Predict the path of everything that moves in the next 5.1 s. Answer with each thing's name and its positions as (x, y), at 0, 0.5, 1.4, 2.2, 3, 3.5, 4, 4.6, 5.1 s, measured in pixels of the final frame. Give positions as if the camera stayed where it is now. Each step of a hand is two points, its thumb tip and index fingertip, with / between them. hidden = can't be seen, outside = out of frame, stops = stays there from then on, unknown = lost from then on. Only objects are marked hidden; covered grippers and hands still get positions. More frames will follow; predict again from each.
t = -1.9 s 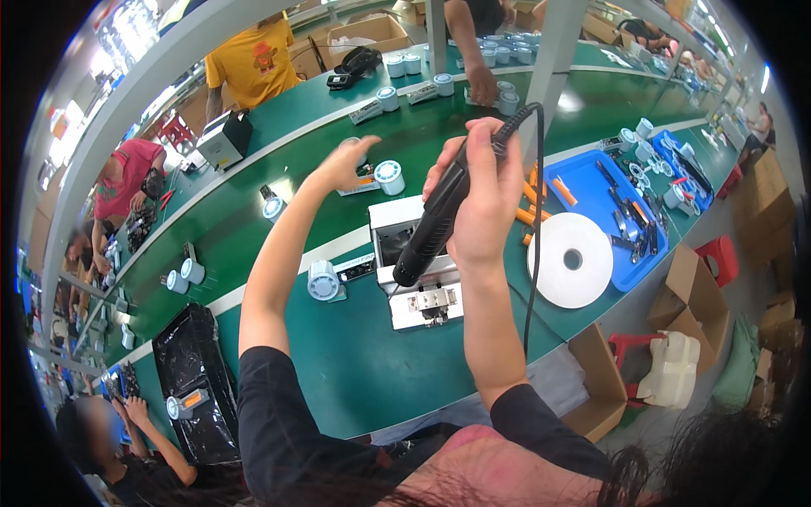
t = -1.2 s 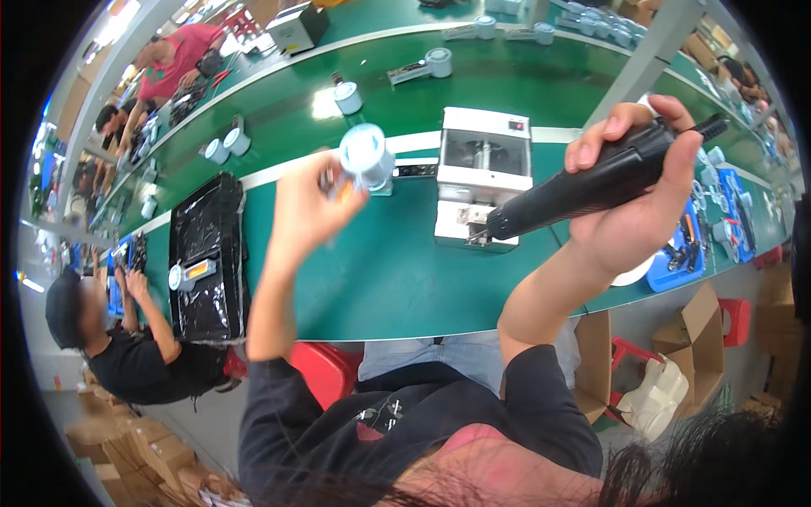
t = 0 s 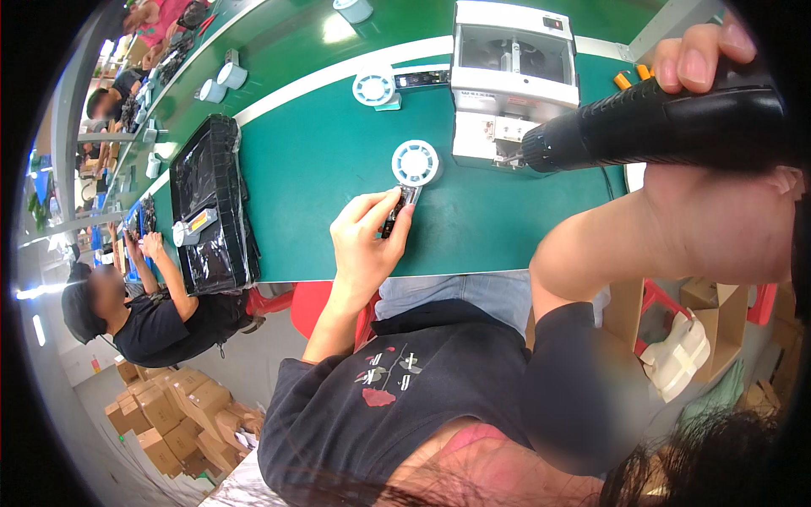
black electric screwdriver: (659, 127) (665, 122) (654, 109) (556, 39) (598, 121) (603, 156) (596, 116) (610, 127) (598, 126)
light blue handheld fan: (409, 184) (406, 182) (411, 182) (426, 187) (435, 190) (442, 192) (439, 192) (439, 190) (430, 190)
left hand: (407, 208)/(401, 188) (404, 209)/(399, 194) (404, 191)/(399, 177) (430, 199)/(423, 131) (440, 209)/(436, 145) (440, 232)/(443, 204) (441, 227)/(440, 209) (438, 263)/(442, 224) (442, 230)/(433, 140)

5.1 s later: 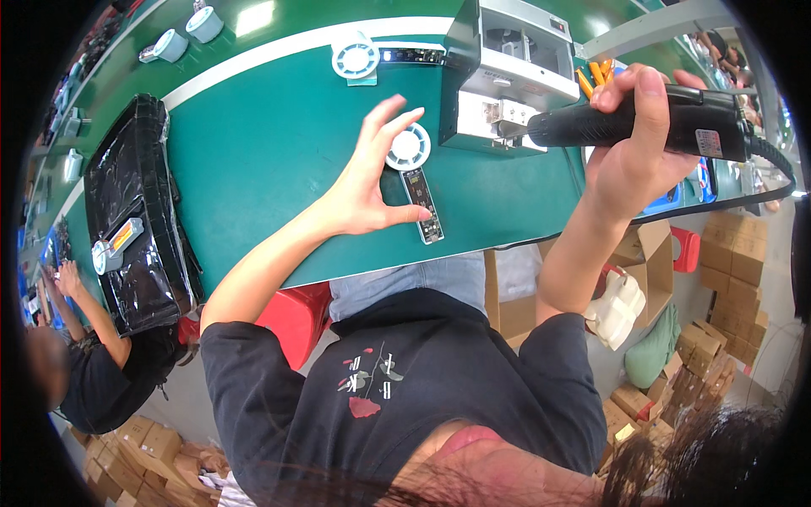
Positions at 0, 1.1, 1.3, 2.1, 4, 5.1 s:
black electric screwdriver: (636, 125) (540, 135) (527, 126) (527, 118) (561, 185) (552, 201)
light blue handheld fan: (413, 172) (418, 175) (417, 175) (418, 176) (406, 148) (410, 148)
left hand: (427, 214)/(427, 119) (430, 216)/(435, 115) (427, 215)/(435, 117) (423, 209)/(439, 124) (422, 177)/(414, 113) (426, 178)/(419, 117)
right hand: (644, 68)/(670, 68) (525, 70)/(583, 47) (506, 63)/(570, 40) (487, 66)/(545, 33) (541, 138)/(611, 115) (556, 236)/(633, 149)

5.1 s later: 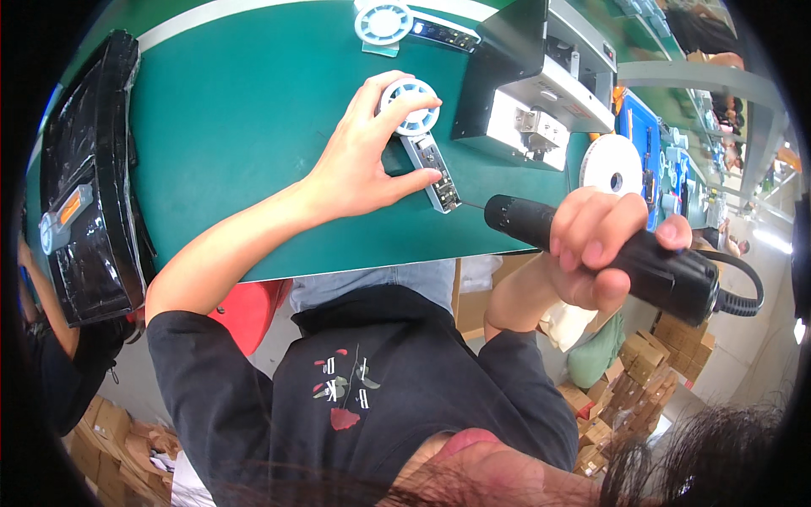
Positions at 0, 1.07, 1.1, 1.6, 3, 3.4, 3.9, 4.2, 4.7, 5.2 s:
black electric screwdriver: (602, 247) (655, 198) (643, 205) (591, 269) (646, 190) (584, 128) (577, 117) (575, 119) (571, 130) (564, 142)
left hand: (428, 171)/(440, 104) (429, 186)/(442, 101) (429, 185)/(441, 99) (432, 185)/(444, 97) (426, 162)/(429, 91) (436, 168)/(437, 93) stops
right hand: (603, 285)/(683, 218) (680, 147)/(709, 151) (674, 160)/(708, 163) (622, 241)/(691, 229) (684, 128)/(717, 136) (584, 30)/(657, 43) (570, 14)/(647, 30) (568, 18)/(651, 32) (545, 31)/(648, 38) (555, 71)/(658, 49)

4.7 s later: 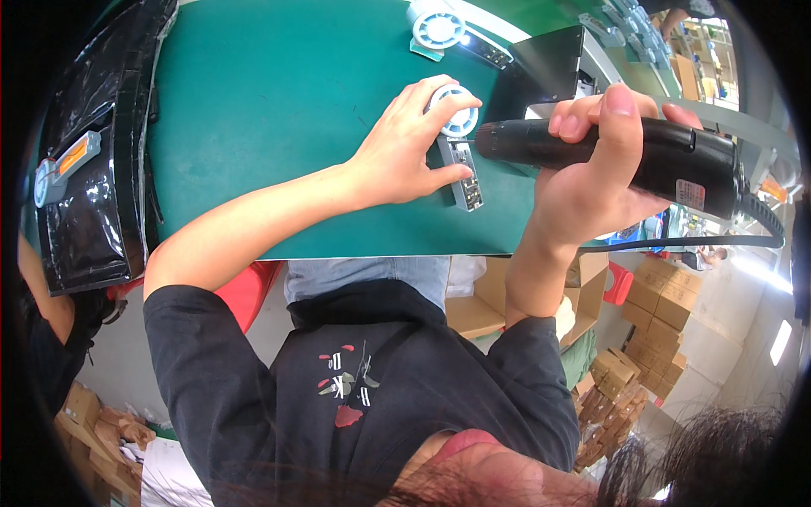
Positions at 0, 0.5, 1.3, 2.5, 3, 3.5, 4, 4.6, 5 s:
black electric screwdriver: (611, 152) (604, 160) (594, 163) (664, 370) (686, 329) (694, 310) (701, 291) (690, 339) (678, 355)
light blue handheld fan: (456, 139) (456, 140) (454, 139) (461, 142) (503, 126) outside outside stops
left hand: (461, 168)/(477, 103) (464, 169)/(480, 101) (463, 169)/(478, 103) (449, 189)/(462, 151) (460, 155)/(449, 143) outside outside outside (319, 2)/outside
right hand: (614, 83)/(670, 95) (616, 112)/(676, 104) (599, 140)/(697, 118) (654, 434)/(665, 420) (687, 386)/(688, 379) (702, 370)/(699, 366) (702, 340)/(705, 343) (689, 386)/(688, 380) (673, 402)/(681, 391)

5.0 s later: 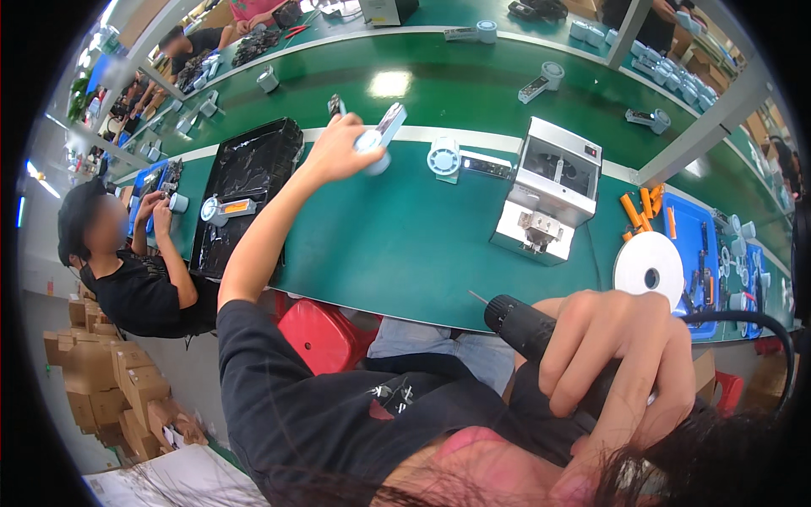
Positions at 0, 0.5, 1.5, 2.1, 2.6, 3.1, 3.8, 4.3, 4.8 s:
black electric screwdriver: (583, 365) (616, 331) (612, 178) (560, 160) (556, 163) (587, 184) (548, 206) (579, 205) (624, 210)
light blue handheld fan: (379, 138) (361, 228) (470, 254) (463, 244) (465, 246) (463, 248) (459, 244) stops
light blue handheld fan: (340, 119) (337, 176) (333, 184) stops
left hand: (380, 152)/(366, 139) (341, 241)/(348, 210) (472, 274)/(484, 223) (468, 274)/(487, 207) (479, 274)/(486, 212) (477, 272)/(485, 215) (478, 266)/(485, 209) stops
right hand: (589, 439)/(619, 431) (613, 388)/(677, 339) (593, 140)/(617, 123) (533, 156)/(557, 125) (544, 165)/(550, 135) (594, 166)/(600, 127) (541, 172)/(573, 149) (592, 161)/(611, 146) (635, 164)/(652, 159)

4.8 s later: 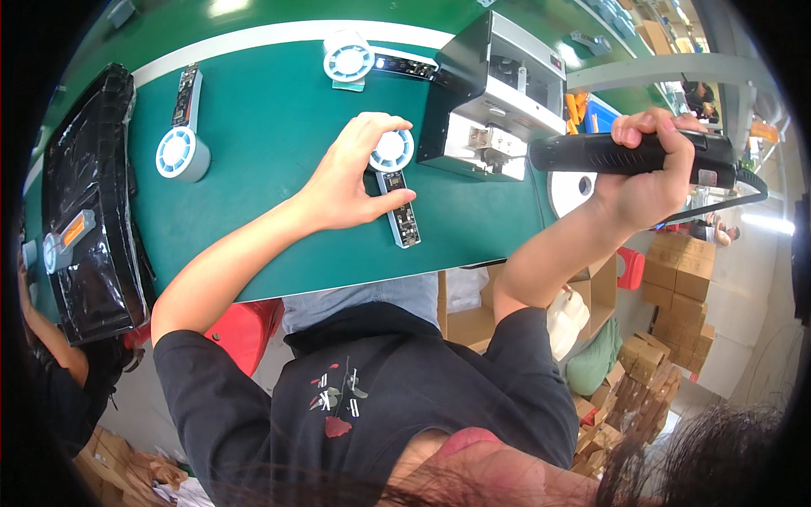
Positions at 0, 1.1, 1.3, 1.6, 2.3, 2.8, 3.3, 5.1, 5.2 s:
black electric screwdriver: (631, 155) (632, 184) (627, 191) (592, 276) (626, 208) (633, 210) (634, 238) (535, 142) (535, 145)
right hand: (658, 117)/(671, 116) (649, 144)/(668, 143) (644, 154)/(670, 161) (611, 276)/(642, 274) (624, 166)/(661, 172) (635, 169)/(669, 173) (634, 191)/(673, 203) (489, 95)/(546, 75) (482, 100)/(541, 74)

